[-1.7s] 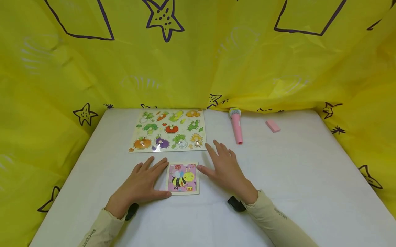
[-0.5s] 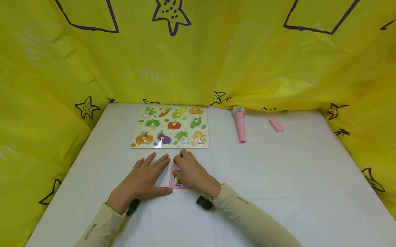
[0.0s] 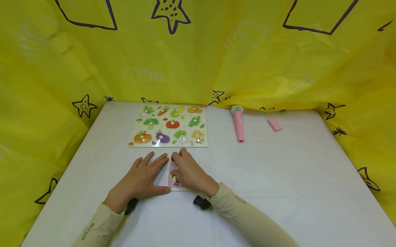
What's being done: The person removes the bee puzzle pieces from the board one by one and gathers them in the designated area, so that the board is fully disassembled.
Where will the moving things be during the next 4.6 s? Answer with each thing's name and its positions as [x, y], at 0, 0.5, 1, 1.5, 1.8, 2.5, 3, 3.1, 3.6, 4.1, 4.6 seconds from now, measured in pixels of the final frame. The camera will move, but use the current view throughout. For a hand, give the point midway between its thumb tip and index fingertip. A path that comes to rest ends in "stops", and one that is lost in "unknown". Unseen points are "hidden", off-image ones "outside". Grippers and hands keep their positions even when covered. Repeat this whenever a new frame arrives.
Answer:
pink corner puzzle piece with red mark: [174, 164] [174, 164] [176, 163] [195, 159] [209, 156] [240, 154] [246, 151] stops
right hand: [174, 168] [177, 161] [178, 160] [199, 156] [213, 153] [244, 150] [252, 148] [252, 148] [251, 148] [230, 149] [200, 155]

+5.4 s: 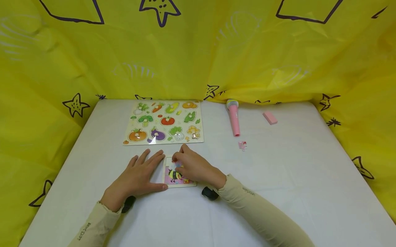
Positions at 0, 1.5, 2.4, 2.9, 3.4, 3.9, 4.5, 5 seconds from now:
pink edge puzzle piece with red flower: [178, 163] [177, 164] [184, 162] [196, 161] [221, 153] [248, 143] [257, 142] [253, 144]
right hand: [176, 167] [178, 167] [185, 162] [203, 161] [228, 152] [254, 142] [264, 141] [259, 143]

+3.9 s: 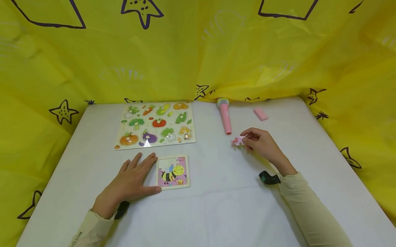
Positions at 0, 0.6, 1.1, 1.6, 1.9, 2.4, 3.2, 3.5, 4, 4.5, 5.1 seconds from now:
pink edge puzzle piece with red flower: [239, 141] [248, 139] [244, 142] [243, 140] [243, 140] [246, 141] stops
right hand: [245, 139] [255, 138] [250, 140] [249, 138] [249, 138] [252, 139] [214, 149] [195, 156] [180, 166] [180, 168] [178, 163]

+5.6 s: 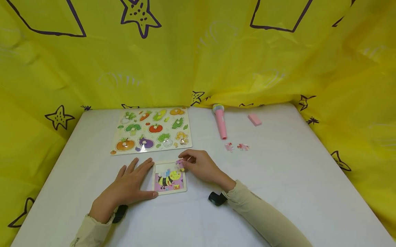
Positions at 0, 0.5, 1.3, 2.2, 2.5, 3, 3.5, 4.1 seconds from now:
pink and yellow bee antenna puzzle piece: [181, 165] [201, 158] [242, 144] [257, 145] stops
right hand: [182, 161] [205, 156] [247, 143] [261, 143] [262, 142] [261, 141] [243, 144] [203, 155]

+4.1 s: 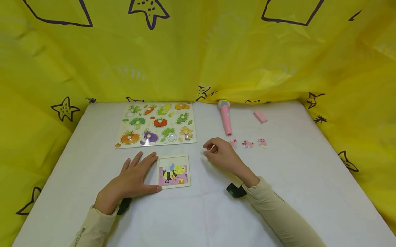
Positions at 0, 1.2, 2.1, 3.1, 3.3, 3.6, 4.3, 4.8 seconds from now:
pink puzzle piece with striped bee tail: [165, 172] [164, 172] [165, 171] [165, 171] [166, 171] [170, 169] [195, 164] [211, 161]
right hand: [208, 151] [167, 173] [168, 172] [170, 167] [171, 167] [176, 165] [199, 161] [215, 159]

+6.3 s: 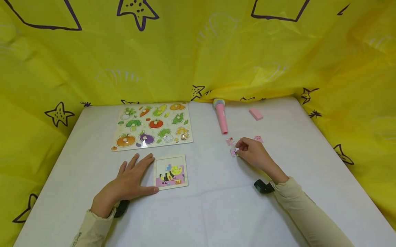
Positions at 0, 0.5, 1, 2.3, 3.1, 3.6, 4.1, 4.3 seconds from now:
right hand: [241, 150] [242, 150] [229, 150] [172, 171] [172, 173] [171, 172] [171, 169] [172, 167]

